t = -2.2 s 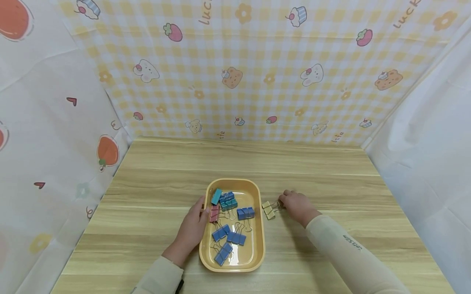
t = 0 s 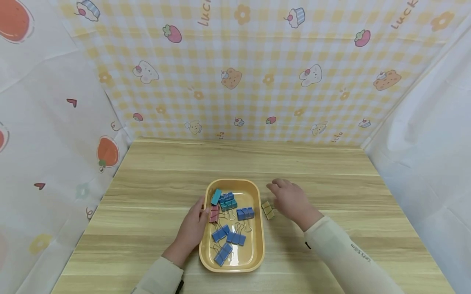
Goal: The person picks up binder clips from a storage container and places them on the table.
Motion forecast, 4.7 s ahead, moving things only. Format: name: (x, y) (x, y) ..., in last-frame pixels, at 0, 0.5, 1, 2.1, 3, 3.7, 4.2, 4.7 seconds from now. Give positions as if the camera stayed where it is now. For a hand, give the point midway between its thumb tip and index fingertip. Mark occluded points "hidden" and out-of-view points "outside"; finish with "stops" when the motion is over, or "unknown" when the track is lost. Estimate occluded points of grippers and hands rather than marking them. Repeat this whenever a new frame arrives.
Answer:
right hand: (270, 193) (258, 193) (242, 200) (239, 216) stops

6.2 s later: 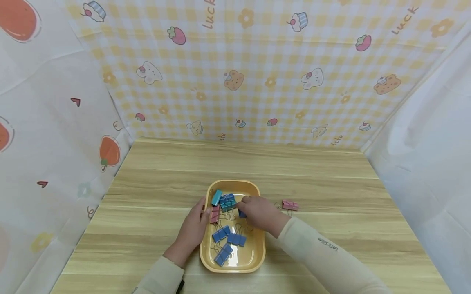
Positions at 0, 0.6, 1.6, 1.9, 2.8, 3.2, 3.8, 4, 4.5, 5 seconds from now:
blue binder clip: (242, 213) (245, 206) (262, 196) (269, 194) (290, 192) (296, 193) (302, 198) (303, 199) (306, 203) (306, 206)
right hand: (239, 216) (240, 208) (257, 198) (265, 195) (286, 193) (293, 195) (299, 199) (300, 201) (303, 205) (304, 207)

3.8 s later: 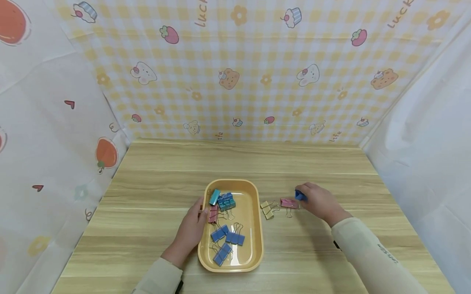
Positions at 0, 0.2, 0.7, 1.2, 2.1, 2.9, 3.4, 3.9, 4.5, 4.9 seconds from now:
blue binder clip: (300, 195) (302, 197) (304, 200) (305, 203) stops
right hand: (297, 197) (299, 198) (302, 202) (303, 205) (302, 208) (301, 208) (300, 206) (298, 202) (291, 190) (284, 187)

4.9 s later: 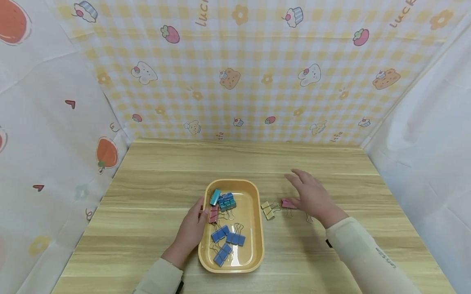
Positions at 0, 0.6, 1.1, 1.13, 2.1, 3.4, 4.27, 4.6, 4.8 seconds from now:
right hand: (285, 188) (273, 188) (256, 196) (255, 197) (234, 221) (228, 236) (230, 239) stops

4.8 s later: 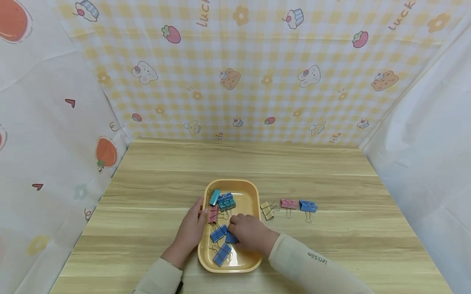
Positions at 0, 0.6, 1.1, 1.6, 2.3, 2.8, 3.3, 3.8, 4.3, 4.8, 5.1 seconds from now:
blue binder clip: (233, 237) (233, 236) (233, 235) (233, 234) (234, 232) (234, 227) (243, 217) (253, 211) (266, 206) (278, 203) (288, 200)
right hand: (230, 239) (228, 238) (229, 237) (230, 236) (232, 235) (233, 230) (241, 220) (251, 213) (264, 208) (277, 204) (286, 201)

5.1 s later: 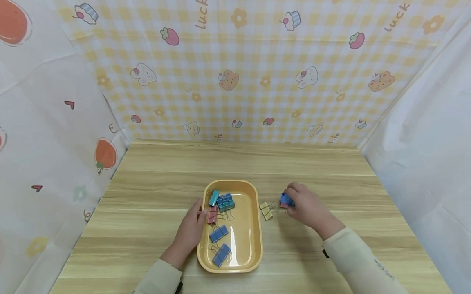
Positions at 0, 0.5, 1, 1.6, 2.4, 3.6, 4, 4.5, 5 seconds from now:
blue binder clip: (287, 200) (301, 196) (313, 196) (321, 198) (325, 205) stops
right hand: (285, 201) (299, 198) (311, 198) (318, 202) (324, 208) (324, 214) stops

